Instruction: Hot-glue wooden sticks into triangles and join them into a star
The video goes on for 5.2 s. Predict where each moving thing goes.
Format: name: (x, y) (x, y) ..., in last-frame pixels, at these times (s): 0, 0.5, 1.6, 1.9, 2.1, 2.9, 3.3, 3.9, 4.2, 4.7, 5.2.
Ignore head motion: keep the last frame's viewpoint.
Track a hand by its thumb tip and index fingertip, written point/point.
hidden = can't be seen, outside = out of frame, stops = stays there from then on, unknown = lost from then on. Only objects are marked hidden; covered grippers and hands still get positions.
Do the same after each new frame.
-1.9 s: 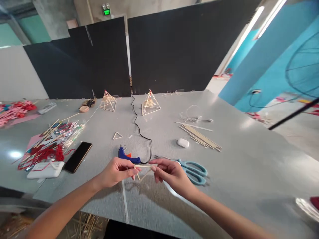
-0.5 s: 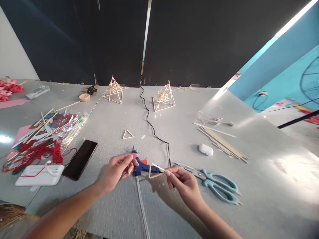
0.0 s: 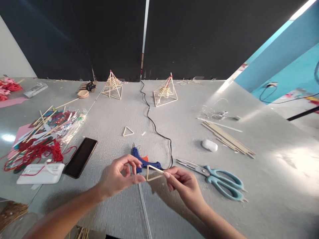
wooden stick triangle: (153, 173) (149, 176) (154, 170) (155, 172) (153, 177) (155, 169) (155, 171) (158, 168) (165, 160) (180, 147) (176, 153)
wooden stick triangle: (128, 132) (128, 132) (128, 132) (128, 132) (128, 132) (128, 132) (128, 132) (128, 132) (128, 131) (156, 138) (171, 151)
left hand: (144, 179)/(140, 169) (142, 174)/(145, 175) (149, 179)/(149, 181) (150, 187)/(149, 188) (151, 194)/(148, 193) (145, 172)/(147, 178) (143, 174)/(143, 178) (138, 162)/(137, 152) (128, 131)/(124, 128) (154, 139)/(151, 136) (174, 151)/(171, 152)
right hand: (164, 173)/(163, 179) (160, 177)/(156, 176) (166, 171)/(162, 174) (165, 172)/(162, 177) (162, 175)/(161, 185) (166, 177)/(164, 179) (164, 178)/(162, 178) (169, 174)/(167, 174) (177, 167)/(171, 167) (196, 157)/(182, 156) (192, 160)/(183, 162)

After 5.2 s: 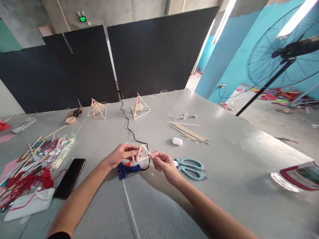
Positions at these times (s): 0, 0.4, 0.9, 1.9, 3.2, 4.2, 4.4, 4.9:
wooden stick triangle: (143, 153) (143, 154) (141, 160) (144, 158) stops
wooden stick triangle: (141, 153) (136, 153) (136, 161) (143, 156) stops
left hand: (140, 152)/(142, 153) (140, 153)/(142, 156) (142, 157)/(141, 163) (144, 160)/(145, 160) (142, 159)/(146, 157) stops
right hand: (151, 155)/(151, 159) (151, 155)/(151, 160) (150, 163)/(151, 165) (151, 157)/(152, 160) stops

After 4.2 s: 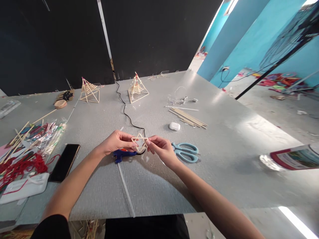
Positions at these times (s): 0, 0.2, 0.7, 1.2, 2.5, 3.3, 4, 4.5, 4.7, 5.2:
wooden stick triangle: (140, 143) (140, 143) (139, 142) (140, 142) (98, 179) (105, 166) (142, 179) (138, 155) (141, 162) (143, 166)
wooden stick triangle: (139, 143) (139, 144) (139, 142) (139, 142) (98, 179) (105, 167) (143, 181) (137, 159) (139, 166) (141, 166)
left hand: (138, 146)/(140, 141) (138, 146)/(140, 141) (137, 145)/(140, 140) (137, 145)/(140, 139) (95, 179)/(98, 177) (100, 169)/(104, 165) (142, 183)/(141, 177) (135, 160)/(136, 154) (139, 171)/(140, 162) (142, 174)/(144, 165)

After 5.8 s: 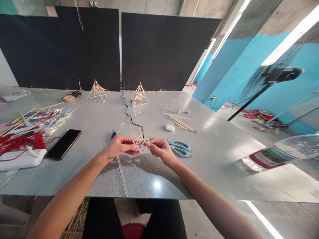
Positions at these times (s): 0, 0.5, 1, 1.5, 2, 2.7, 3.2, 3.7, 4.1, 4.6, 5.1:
wooden stick triangle: (141, 144) (140, 144) (140, 143) (140, 144) (147, 162) (140, 168) (139, 168) (138, 166) (137, 163) stops
wooden stick triangle: (141, 144) (140, 144) (140, 143) (140, 145) (148, 163) (143, 173) (140, 169) stops
blue hot glue gun: (115, 135) (115, 135) (115, 135) (115, 135) (115, 135) (115, 135) (115, 135) (115, 135) (115, 135) (120, 143) (145, 122)
left hand: (141, 147)/(143, 142) (141, 147)/(142, 143) (140, 147)/(142, 143) (140, 148)/(142, 144) (150, 164)/(149, 161) (146, 171)/(143, 170) (140, 177)/(137, 165) (140, 174)/(137, 163) (135, 165)/(132, 155) outside (121, 211)/(124, 210)
right hand: (146, 143)/(146, 149) (146, 143)/(145, 148) (146, 144)/(145, 149) (147, 145)/(146, 150) (164, 151)/(156, 147) (150, 186)/(147, 161) (150, 186)/(149, 161) (148, 179)/(146, 164) (145, 172)/(142, 161) (123, 143)/(122, 136) (149, 125)/(147, 121)

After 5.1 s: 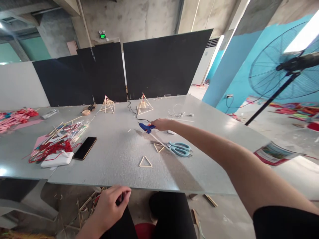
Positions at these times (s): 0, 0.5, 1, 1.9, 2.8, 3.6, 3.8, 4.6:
wooden stick triangle: (159, 147) (159, 146) (145, 156) (130, 148) (127, 153) (126, 156) stops
wooden stick triangle: (146, 163) (146, 163) (146, 163) (126, 154) (125, 151) (126, 155) stops
blue hot glue gun: (147, 127) (151, 126) (144, 138) stops
left hand: (128, 193)/(131, 193) (162, 156)/(160, 150) (143, 159)/(141, 154) (127, 149)/(128, 145) (123, 153)/(121, 155) (123, 159)/(123, 143) (122, 160)/(121, 143) (123, 157)/(123, 143)
right hand: (152, 130)/(150, 127) (159, 131)/(157, 127) (149, 137)/(147, 133) (129, 162)/(129, 158) (129, 149)/(127, 149) (128, 157)/(128, 147) (132, 154)/(129, 145) (134, 153)/(130, 146)

